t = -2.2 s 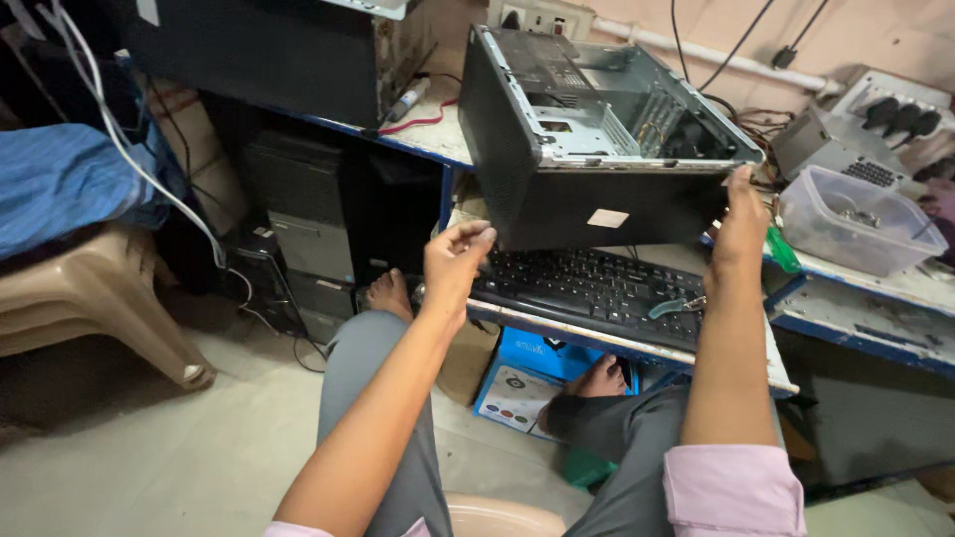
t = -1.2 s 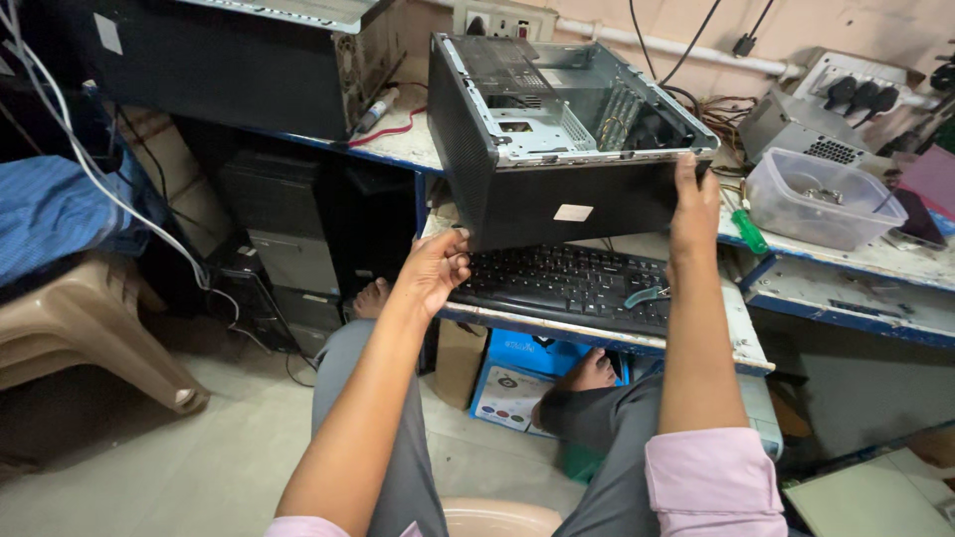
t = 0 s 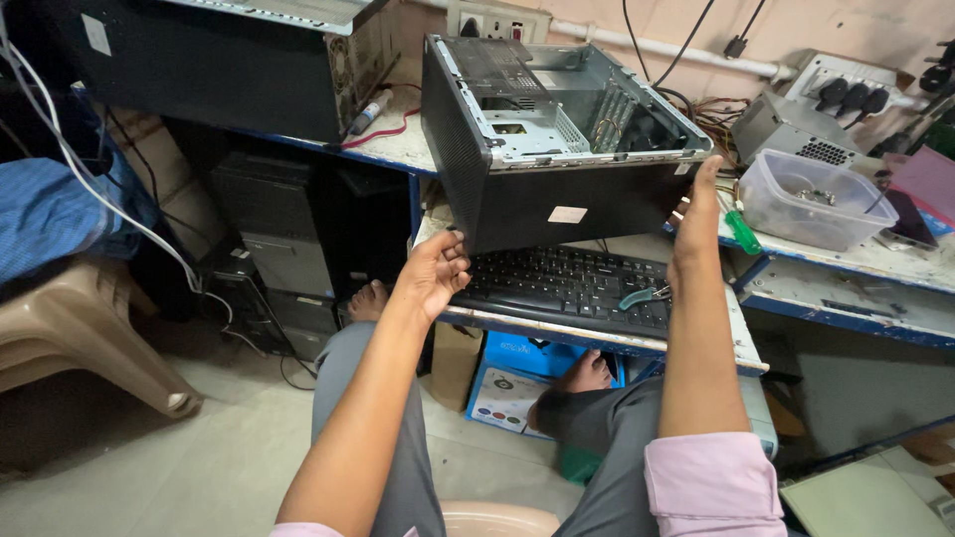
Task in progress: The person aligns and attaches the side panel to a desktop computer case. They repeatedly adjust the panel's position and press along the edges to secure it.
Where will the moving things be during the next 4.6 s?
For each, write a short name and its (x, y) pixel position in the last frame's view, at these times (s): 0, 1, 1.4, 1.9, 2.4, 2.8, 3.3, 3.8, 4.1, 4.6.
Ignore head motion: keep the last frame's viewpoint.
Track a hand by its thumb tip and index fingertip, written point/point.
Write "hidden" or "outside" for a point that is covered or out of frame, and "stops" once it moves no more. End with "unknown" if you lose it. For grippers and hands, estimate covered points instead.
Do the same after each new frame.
open black desktop computer case: (555, 146) (554, 144) (555, 146) (557, 148) (555, 145) (555, 146) (554, 148) (518, 143) (510, 140) (519, 146)
black ribbed plastic case panel: (454, 143) (454, 142) (454, 144) (456, 145) (453, 142) (454, 142) (448, 143) (410, 105) (403, 105) (404, 95)
left hand: (457, 233)/(454, 240) (453, 233)/(457, 241) (455, 234)/(460, 240) (459, 232)/(461, 241) (455, 233)/(460, 242) (457, 230)/(457, 242) (445, 232)/(455, 230) (408, 200)/(403, 191) (414, 211)/(397, 192) (421, 223)/(391, 202)
right hand: (715, 164)/(689, 162) (732, 165)/(699, 171) (733, 164)/(696, 168) (722, 162)/(688, 166) (733, 163)/(703, 171) (719, 162)/(690, 164) (739, 168)/(680, 171) (711, 176)/(640, 206) (662, 145)/(653, 150) (643, 112)/(644, 104)

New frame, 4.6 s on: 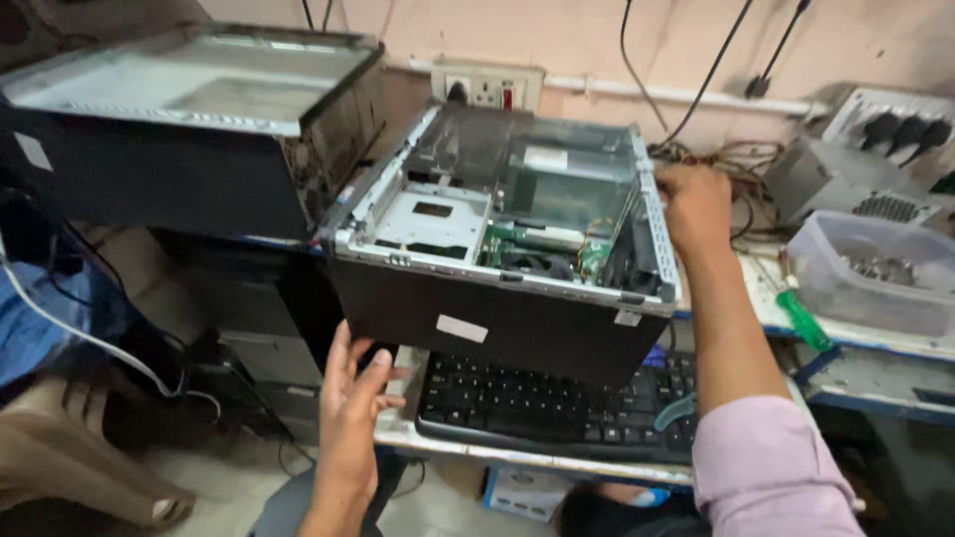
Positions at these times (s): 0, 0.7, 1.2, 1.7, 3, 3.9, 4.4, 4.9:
open black desktop computer case: (500, 246) (498, 245) (492, 241) (494, 238) (496, 254) (489, 263) (522, 274) (499, 274)
black ribbed plastic case panel: (358, 201) (357, 200) (358, 201) (357, 193) (351, 217) (345, 249) (379, 276) (383, 277)
left hand: (380, 356)/(352, 321) (380, 359)/(357, 316) (394, 357)/(366, 316) (394, 357)/(358, 319) (402, 359)/(361, 313) (415, 377)/(341, 323) (415, 431)/(383, 365) (419, 416)/(400, 362)
right hand: (651, 184)/(651, 175) (661, 188)/(660, 180) (650, 184)/(649, 173) (636, 182)/(637, 169) (670, 226)/(663, 218) (535, 362)/(589, 281) (590, 344)/(647, 252) (465, 370)/(505, 291)

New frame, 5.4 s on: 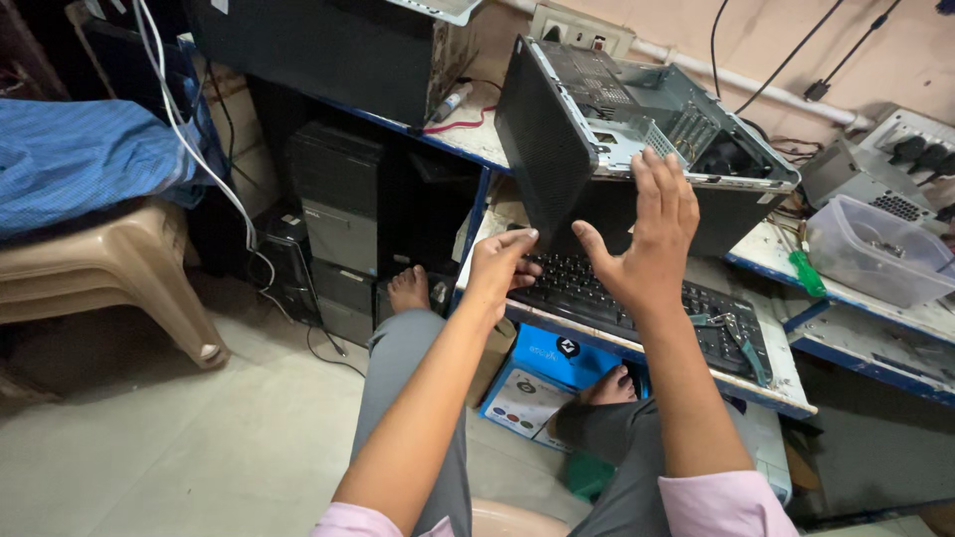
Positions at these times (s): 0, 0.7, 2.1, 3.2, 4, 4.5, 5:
open black desktop computer case: (630, 149) (633, 160) (650, 163) stops
black ribbed plastic case panel: (539, 142) (557, 160) stops
left hand: (529, 235)/(537, 235) (560, 254)/(555, 255) (566, 254)/(558, 259) (566, 254)/(555, 259) (566, 255)/(562, 259) stops
right hand: (577, 225)/(637, 159) (631, 207)/(667, 183) (631, 215)/(677, 186) (627, 216)/(676, 184) stops

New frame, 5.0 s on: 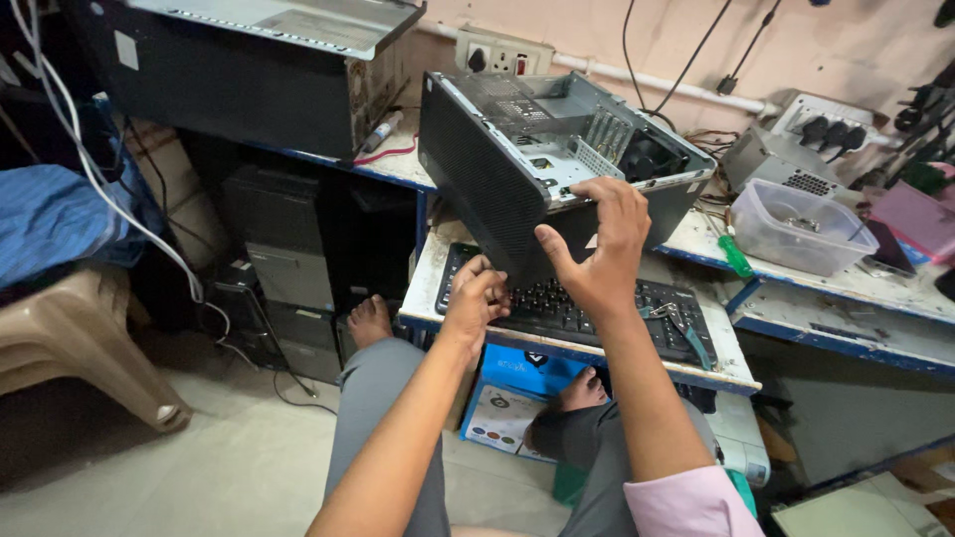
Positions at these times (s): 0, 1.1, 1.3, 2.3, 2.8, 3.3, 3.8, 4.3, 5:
open black desktop computer case: (557, 172) (552, 169) (554, 169) (553, 169) (555, 169) (552, 170) (553, 169) (565, 173) (597, 176)
black ribbed plastic case panel: (479, 179) (484, 181) (485, 179) (485, 178) (486, 180) (484, 181) (485, 178) (492, 181) (510, 194)
left hand: (501, 271)/(500, 272) (505, 276)/(499, 277) (508, 275)/(500, 278) (509, 269)/(497, 278) (509, 269)/(498, 278) (508, 269)/(501, 277) (508, 268)/(502, 274) (503, 266)/(504, 278) (511, 117)/(448, 100)

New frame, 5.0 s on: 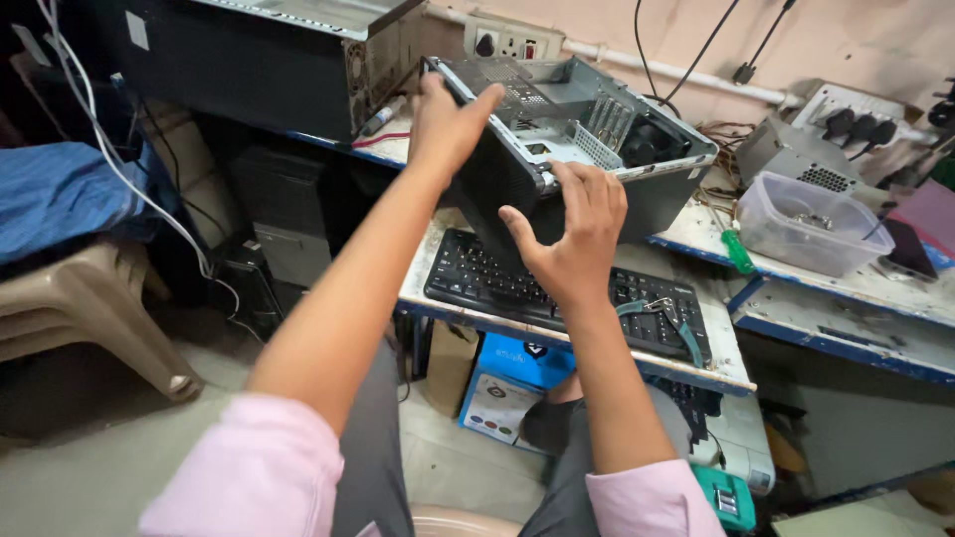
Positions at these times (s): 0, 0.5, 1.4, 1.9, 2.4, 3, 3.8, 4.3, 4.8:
black ribbed plastic case panel: (486, 176) (481, 172) (489, 165) (475, 163) (477, 159) (481, 176) (446, 159) (395, 186) (400, 189)
left hand: (492, 98)/(433, 82) (490, 92)/(435, 47) (458, 165)/(441, 153) (449, 111)/(430, 95) (447, 49)/(416, 42) (446, 48)/(421, 15) (438, 197)/(473, 203) (374, 197)/(439, 205) (378, 198)/(439, 203)
right hand: (505, 213)/(552, 165) (513, 217)/(557, 166) (526, 217)/(557, 167) (518, 220)/(549, 169) (517, 217)/(557, 150) (510, 220)/(562, 147) (473, 250)/(502, 227) (454, 310)/(469, 249) (469, 331)/(497, 253)

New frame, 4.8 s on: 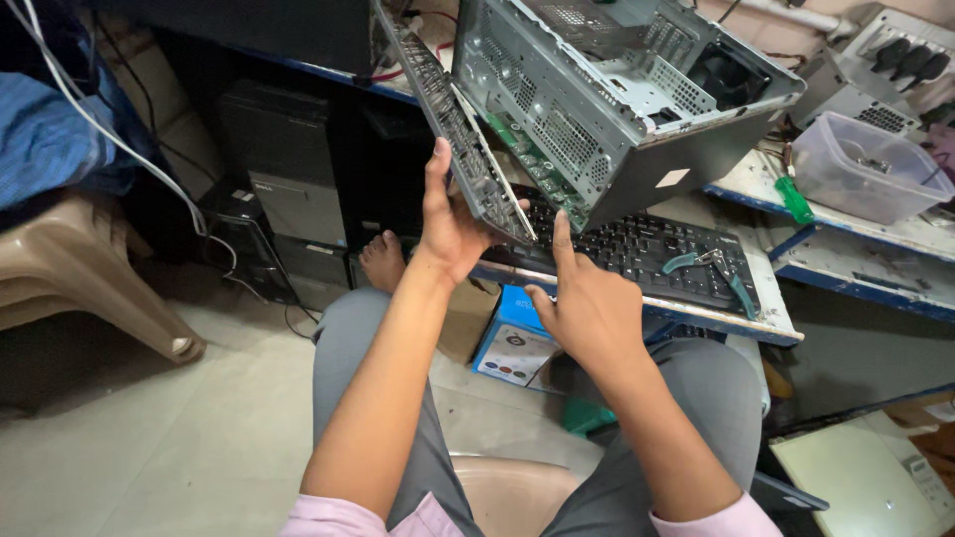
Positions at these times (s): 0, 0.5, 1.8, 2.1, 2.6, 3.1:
black ribbed plastic case panel: (455, 131) (464, 131) (467, 130) (462, 138) (462, 151) (437, 157)
left hand: (433, 144)/(496, 148) (431, 146)/(496, 146) (432, 147)/(503, 149) (405, 148)/(495, 138) (387, 160)/(491, 143) (351, 194)/(480, 157)
right hand: (531, 296)/(566, 208) (539, 290)/(578, 207) (529, 299)/(564, 224) (522, 306)/(551, 229) (521, 311)/(542, 231) (521, 315)/(524, 249)

